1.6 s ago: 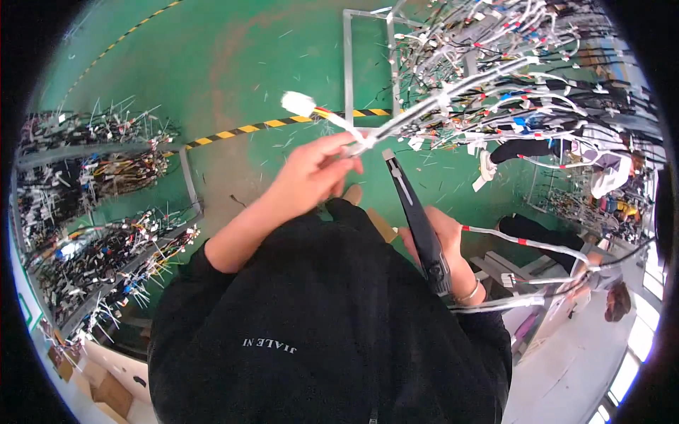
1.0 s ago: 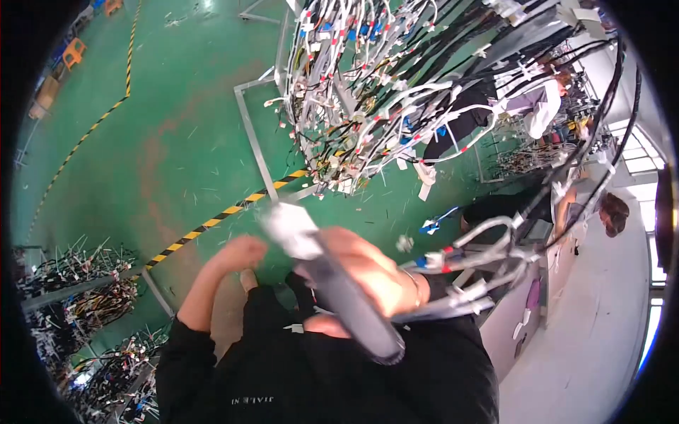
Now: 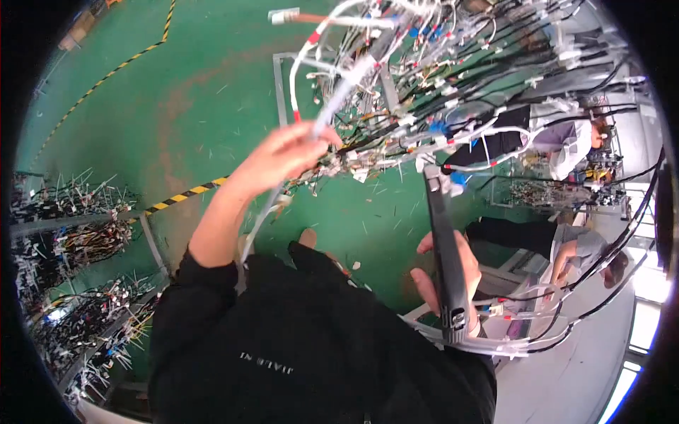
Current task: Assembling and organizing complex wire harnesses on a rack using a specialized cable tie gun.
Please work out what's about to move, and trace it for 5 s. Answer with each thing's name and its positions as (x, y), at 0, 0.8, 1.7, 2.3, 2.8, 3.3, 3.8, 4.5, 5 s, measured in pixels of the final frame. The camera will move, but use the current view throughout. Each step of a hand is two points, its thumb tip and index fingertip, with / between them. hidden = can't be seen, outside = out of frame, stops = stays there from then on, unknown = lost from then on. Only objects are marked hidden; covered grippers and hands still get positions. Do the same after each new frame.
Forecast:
black cable tie gun: (446, 254) (411, 260) (346, 263) (314, 276) (319, 273) (326, 223) (313, 315) (479, 320) (496, 308)
black and white wire harness: (536, 323) (516, 357) (497, 329) (481, 353) (488, 353) (488, 260) hidden hidden hidden
black and white wire harness: (361, 74) (425, 110) (408, 150) (322, 104) (327, 100) (421, 177) (528, 247) (558, 298) (557, 304)
black and white wire harness: hidden hidden hidden hidden hidden hidden hidden (480, 112) (464, 97)
left hand: (324, 147)/(337, 142) (289, 189)/(298, 165) (255, 256)/(284, 253) (239, 227)/(252, 210) (247, 219)/(261, 203) (229, 275)/(246, 264) (241, 265)/(251, 254) (467, 145)/(466, 129) (458, 111)/(448, 102)
right hand: (415, 271)/(428, 244) (376, 271)/(388, 238) (322, 267)/(324, 236) (300, 289)/(299, 267) (306, 283)/(309, 267) (318, 221)/(312, 206) (315, 288)/(302, 269) (443, 347)/(469, 304) (456, 342)/(478, 300)

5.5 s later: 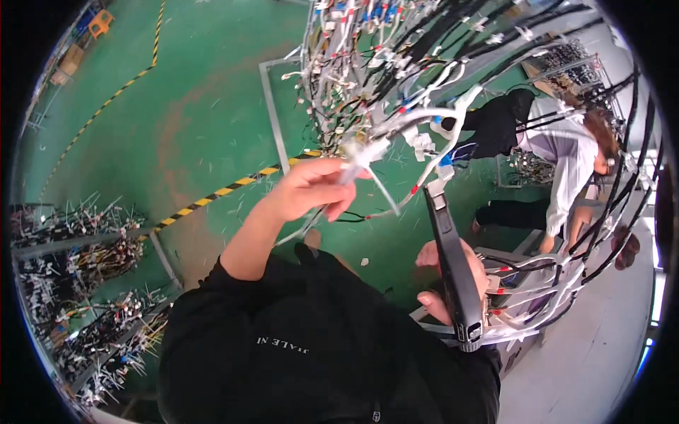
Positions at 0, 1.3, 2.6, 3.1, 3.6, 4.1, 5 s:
black cable tie gun: (454, 270) (396, 283) (293, 287) (281, 224) (392, 324) (518, 317) (466, 283)
black and white wire harness: (557, 291) (528, 317) (472, 305) (455, 240) hidden hidden hidden
black and white wire harness: (414, 119) (361, 129) (286, 102) (430, 206) (517, 228) (577, 271) (564, 276)
black and white wire harness: hidden hidden hidden hidden hidden (415, 81) (426, 180)
left hand: (345, 189)/(363, 172) (262, 206)/(292, 202) (224, 241)/(230, 238) (225, 302)/(240, 294) (239, 262)/(252, 264) (404, 109)/(396, 102) (371, 181)/(374, 161)
right hand: (413, 295)/(428, 258) (355, 292)/(371, 270) (278, 295)/(283, 279) (268, 243)/(272, 213) (320, 351)/(347, 296) (466, 343)/(500, 292) (412, 322)/(437, 267)

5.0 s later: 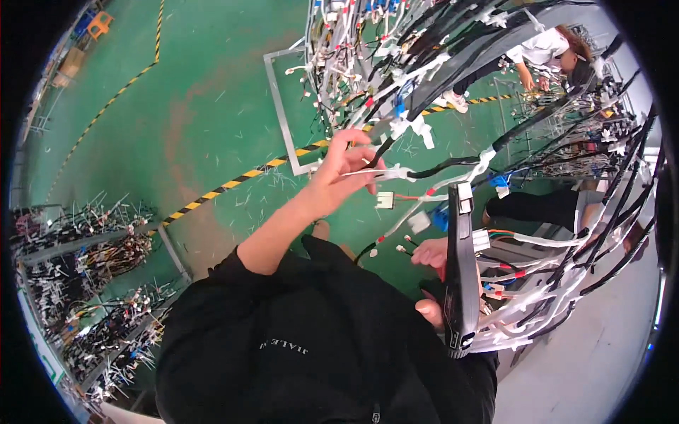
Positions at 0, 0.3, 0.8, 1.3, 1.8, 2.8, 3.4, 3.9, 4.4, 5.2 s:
black cable tie gun: (460, 273) (443, 275) (445, 284) (407, 270) (408, 265) (332, 250) (284, 296) (301, 292) (306, 222) (512, 317)
black and white wire harness: (557, 270) (550, 284) (546, 296) (547, 295) (552, 286) hidden hidden hidden hidden hidden
black and white wire harness: (424, 173) (412, 146) (388, 117) (393, 152) (395, 144) (374, 156) (273, 105) (297, 99) (439, 223) (588, 308)
left hand: (372, 175)/(374, 155) (363, 180)/(356, 166) (330, 176)/(329, 151) (320, 206)/(328, 172) (318, 203)/(328, 169) (265, 271)/(278, 262) (216, 240)/(220, 222) (231, 232)/(230, 213) (234, 299)/(251, 295) (430, 92)/(437, 75)
right hand: (409, 309)/(434, 257) (392, 314)/(417, 259) (392, 297)/(421, 266) (369, 293)/(390, 251) (375, 275)/(392, 258) (285, 255)/(303, 212) (271, 308)/(268, 280) (276, 300)/(293, 293) (308, 223)/(301, 204) (426, 346)/(487, 284)

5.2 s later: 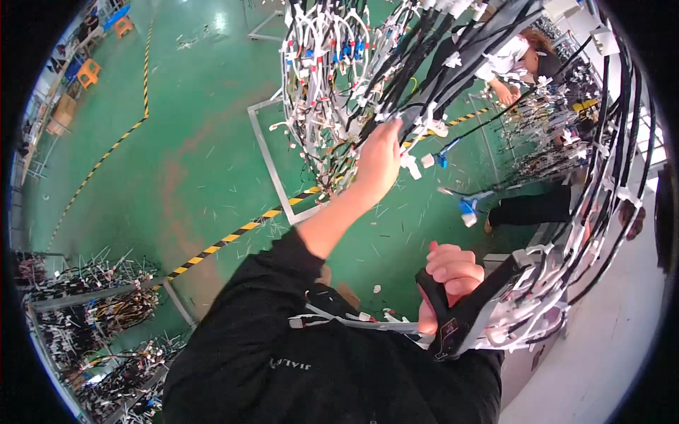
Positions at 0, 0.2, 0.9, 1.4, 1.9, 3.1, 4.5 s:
black cable tie gun: (477, 307) (494, 302) (463, 292) (397, 286) (391, 276) (291, 268) (290, 289)
black and white wire harness: (546, 286) (550, 290) (542, 293) (528, 301) (529, 305) (383, 352) (409, 335)
black and white wire harness: hidden (377, 105) (355, 149) (358, 146) (377, 153) (368, 184) (305, 120)
left hand: (395, 138)/(400, 122) (394, 133)/(383, 112) (343, 180)/(339, 171) (302, 227)/(314, 222) (301, 236)/(307, 210) (224, 285)/(231, 273) (224, 251)/(229, 230)
right hand: (411, 341)/(450, 285) (430, 339)/(466, 283) (412, 324)/(434, 276) (372, 315)/(379, 274) (365, 296)/(375, 271) (268, 292)/(268, 250) (274, 302)/(279, 284)

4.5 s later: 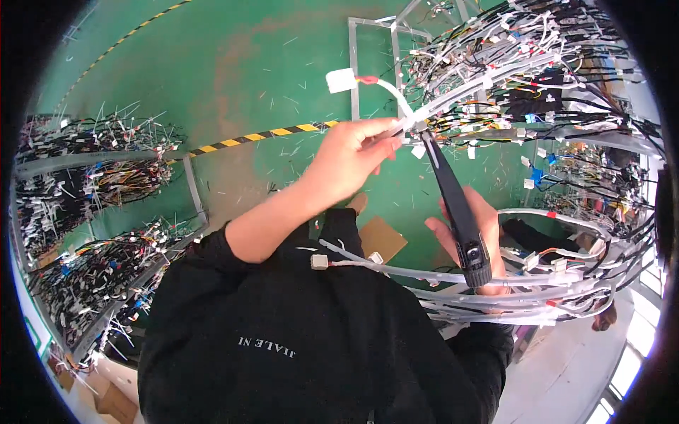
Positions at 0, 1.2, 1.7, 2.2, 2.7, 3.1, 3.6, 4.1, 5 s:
black cable tie gun: (459, 215) (492, 198) (457, 188) (453, 215) (481, 230) (451, 217) (427, 224) (421, 218) (441, 235)
black and white wire harness: (499, 76) (534, 116) (595, 180) (595, 180) (595, 180) (595, 180) (595, 180) (595, 180) hidden
bunch of black wire harnesses: hidden hidden (605, 117) (605, 117) (628, 122) (623, 112) (631, 109) (633, 107) (626, 141)
left hand: (397, 146)/(404, 127) (369, 183)/(429, 114) (295, 164)/(299, 158) (591, 91)/(595, 70) (623, 130)/(620, 111) (617, 106)/(619, 97) (628, 106)/(629, 106) (631, 122)/(630, 117) (593, 50)/(594, 50)
right hand: (430, 222)/(447, 206) (461, 214)/(457, 184) (430, 203)/(436, 173) (436, 232)/(440, 201) (469, 244)/(467, 213) (440, 227)/(447, 200) (421, 231)/(435, 213) (424, 238)/(437, 226) (440, 239)/(440, 241)

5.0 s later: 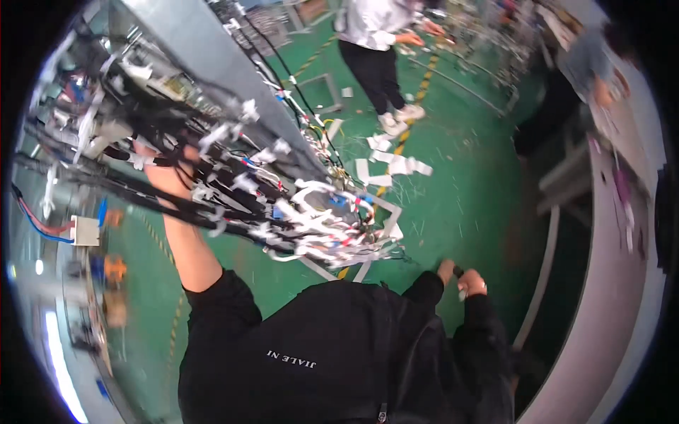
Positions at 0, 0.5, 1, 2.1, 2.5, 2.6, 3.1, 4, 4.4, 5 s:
black cable tie gun: (459, 276) (450, 215) (425, 158) (367, 60) (370, 59) (383, 61) (380, 67) (381, 72) (379, 102) (429, 98)
bunch of black wire harnesses: (202, 148) (215, 197) (215, 197) hidden hidden hidden hidden hidden hidden hidden
black and white wire harness: hidden hidden hidden (291, 114) (322, 94) (331, 93) (342, 78) (348, 97) (340, 119) (358, 103)
left hand: (176, 140)/(181, 128) (326, 355)/(318, 355) (387, 206)/(384, 210) (328, 107)/(325, 112) (370, 105)/(357, 105) (376, 102)/(362, 105) (389, 90)/(377, 99) (397, 110)/(395, 113) (444, 153)/(432, 154) (432, 129)/(415, 131)
right hand: (461, 280)/(465, 279) (452, 223)/(454, 210) (428, 164)/(425, 157) (377, 66)/(367, 66) (381, 68)/(369, 67) (391, 69)/(379, 70) (393, 75)/(381, 76) (397, 84)/(376, 86) (394, 112)/(383, 114) (438, 102)/(430, 104)

